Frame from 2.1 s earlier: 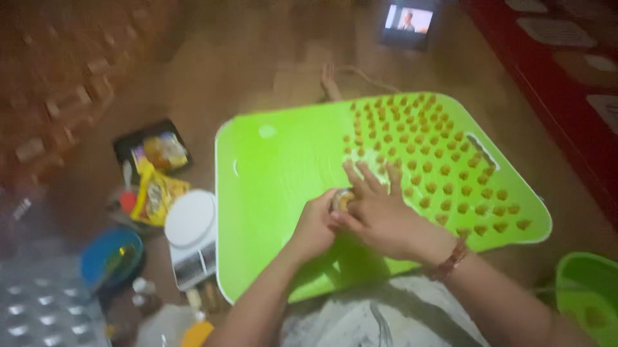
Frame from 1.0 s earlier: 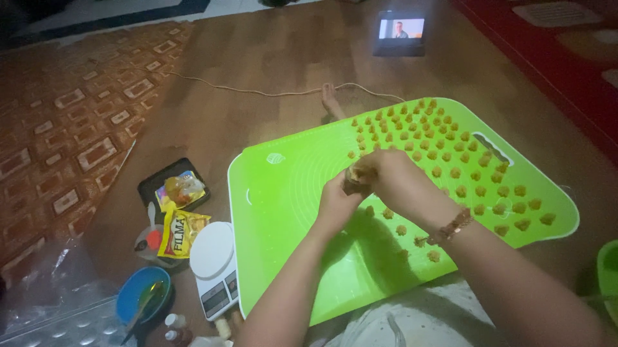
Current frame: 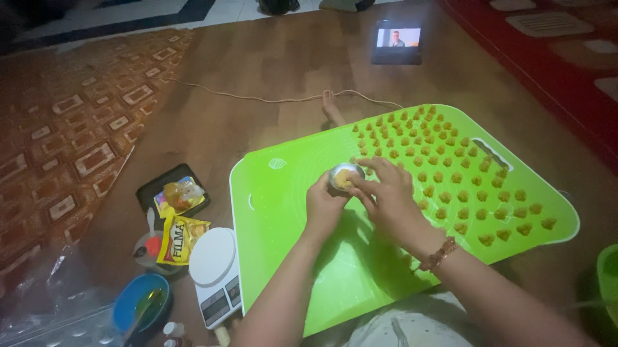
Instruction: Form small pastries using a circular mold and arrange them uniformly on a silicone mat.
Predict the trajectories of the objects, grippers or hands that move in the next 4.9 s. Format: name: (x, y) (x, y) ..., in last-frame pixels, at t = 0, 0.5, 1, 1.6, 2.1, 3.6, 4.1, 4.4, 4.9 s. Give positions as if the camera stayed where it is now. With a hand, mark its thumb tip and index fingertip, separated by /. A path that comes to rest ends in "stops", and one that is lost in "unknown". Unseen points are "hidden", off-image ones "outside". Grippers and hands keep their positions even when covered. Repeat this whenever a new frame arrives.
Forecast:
round metal pastry mold: (345, 178) (350, 185) (368, 219) (375, 225) (380, 233) (373, 232) (359, 214) (360, 214) (365, 209)
lump of yellow dough: (344, 178) (347, 185) (365, 218) (371, 224) (374, 233) (366, 230) (356, 211) (356, 211) (367, 208)
left hand: (359, 191)/(348, 176) (369, 201)/(360, 184) (366, 238)/(373, 213) (375, 241)/(376, 222) (368, 246)/(377, 231) (368, 245)/(369, 233) (369, 237)/(371, 218) (361, 228)/(362, 214) (369, 223)/(369, 206)
right hand: (352, 191)/(349, 180) (359, 192)/(360, 191) (377, 214)/(372, 200) (387, 223)/(379, 211) (386, 228)/(390, 219) (373, 234)/(381, 218) (369, 214)/(367, 196) (375, 209)/(361, 203) (338, 200)/(357, 197)

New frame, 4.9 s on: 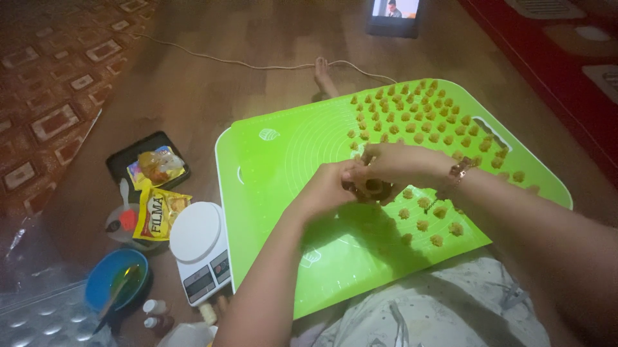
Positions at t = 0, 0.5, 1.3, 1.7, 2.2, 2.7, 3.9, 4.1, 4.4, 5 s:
round metal pastry mold: (371, 186) (359, 177) (359, 190) (362, 190) (362, 190) (363, 190) (351, 170) (354, 179) (357, 182) (364, 176)
lump of yellow dough: (373, 185) (362, 178) (362, 191) hidden hidden hidden hidden hidden hidden (365, 174)
left hand: (373, 201)/(374, 183) (366, 197)/(362, 175) (358, 204)/(359, 187) (363, 206)/(359, 190) (351, 200)/(354, 192) (354, 203)/(356, 192) (357, 188)/(357, 172) (358, 195)/(359, 180) (362, 204)/(362, 185) (362, 195)/(362, 170)
right hand: (344, 175)/(362, 173) (356, 183)/(355, 166) (366, 193)/(366, 183) (377, 185)/(376, 179) (371, 183)/(373, 182) (376, 186)/(377, 189) (362, 165)/(365, 156) (366, 175)/(366, 168) (371, 181)/(367, 183) (376, 175)/(362, 174)

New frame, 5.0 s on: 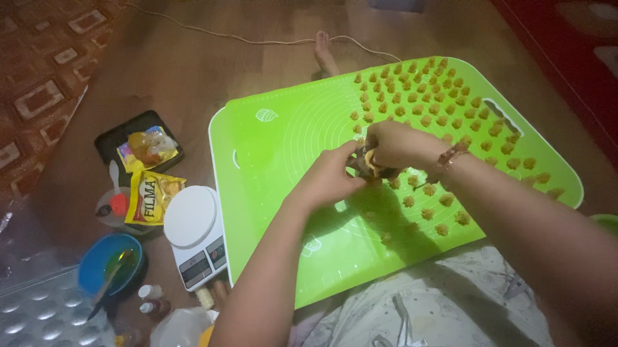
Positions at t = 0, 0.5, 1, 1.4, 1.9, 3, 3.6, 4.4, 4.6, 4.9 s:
round metal pastry mold: (369, 162) (346, 142) (303, 121) (328, 130) (355, 140) (358, 156) (352, 152) (364, 154) (365, 154) (360, 154)
lump of yellow dough: (370, 160) (349, 140) (302, 120) (330, 128) (352, 135) hidden hidden (362, 153) (364, 154) (358, 155)
left hand: (367, 182)/(367, 156) (357, 157)/(355, 112) (310, 138)/(295, 108) (334, 148)/(321, 116) (361, 155)/(351, 118) (368, 174)/(365, 135) (367, 172)/(361, 136) (369, 166)/(363, 136) (373, 167)/(363, 136) (372, 166)/(356, 141)
right hand: (381, 161)/(366, 160) (355, 140)/(352, 122) (436, 94)/(428, 87) (467, 125)/(459, 116) (360, 139)/(355, 130) (369, 158)/(359, 157) (364, 157)/(351, 156) (383, 145)/(369, 141) (376, 151)/(375, 132) (363, 154)/(368, 142)

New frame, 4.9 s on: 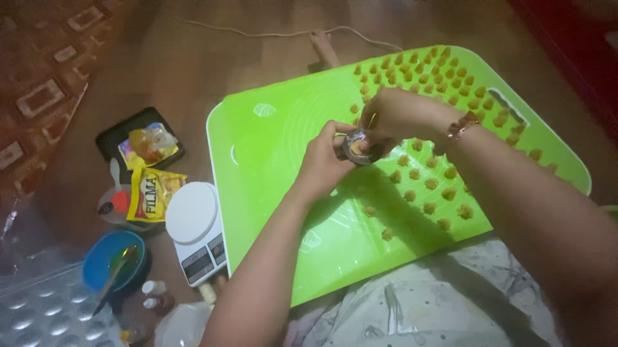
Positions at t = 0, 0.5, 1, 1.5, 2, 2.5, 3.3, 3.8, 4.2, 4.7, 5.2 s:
round metal pastry mold: (360, 147) (354, 146) (354, 150) (354, 152) (350, 148) (350, 140) (326, 124) (328, 122) (350, 130) stops
lump of yellow dough: (357, 147) hidden hidden hidden hidden hidden hidden hidden (349, 131) (350, 131) hidden
left hand: (372, 159)/(356, 133) (365, 152)/(349, 138) (370, 156)/(354, 140) (367, 157)/(353, 141) (361, 154)/(350, 138) (375, 150)/(354, 126) (340, 130)/(319, 106) (341, 134)/(321, 111) (358, 138)/(341, 118) (360, 134)/(342, 121) (353, 136)/(342, 126)
right hand: (363, 146)/(368, 134) (365, 143)/(369, 143) (355, 150)/(362, 141) (361, 151)/(365, 143) (359, 146)/(362, 141) (360, 140)/(363, 129) (339, 120)/(324, 120) (346, 126)/(326, 130) (354, 127)/(352, 113) (354, 128)/(353, 117) (358, 126)/(365, 123)

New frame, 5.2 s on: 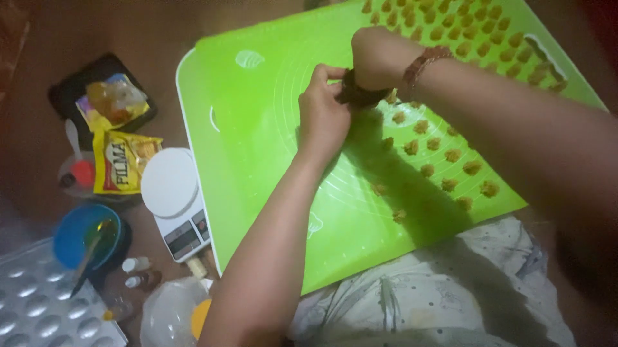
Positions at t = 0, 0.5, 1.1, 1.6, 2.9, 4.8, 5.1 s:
round metal pastry mold: (359, 89) (356, 90) (355, 87) (356, 84) (249, 9) (307, 81) (356, 91)
left hand: (362, 94)/(348, 80) (355, 100)/(349, 78) (361, 99)/(347, 75) (361, 96)/(348, 70) (256, 3)/outside (317, 88)/(297, 69) (373, 116)/(351, 77)

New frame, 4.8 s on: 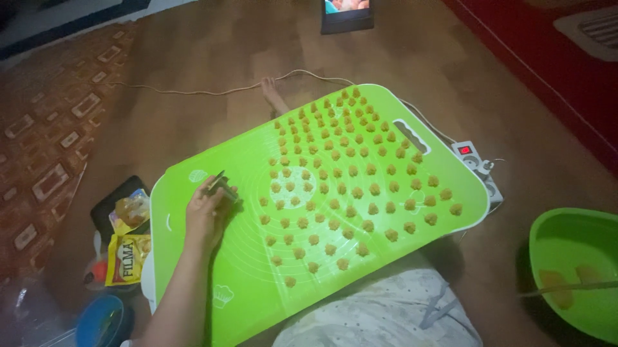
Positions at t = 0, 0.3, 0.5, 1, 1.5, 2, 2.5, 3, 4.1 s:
round metal pastry mold: (220, 186) (242, 191) (274, 262) (238, 256) (258, 264) (258, 266) (253, 270) (242, 271) (254, 265)
small piece of yellow dough: hidden hidden (278, 260) (234, 255) (257, 263) (260, 265) (248, 270) hidden hidden
left hand: (223, 191)/(216, 179) (256, 206)/(240, 181) (276, 270)/(268, 232) (245, 267)/(234, 233) (261, 277)/(254, 232) (257, 277)/(249, 238) (261, 285)/(261, 243) (254, 287)/(242, 257) (267, 275)/(250, 256)

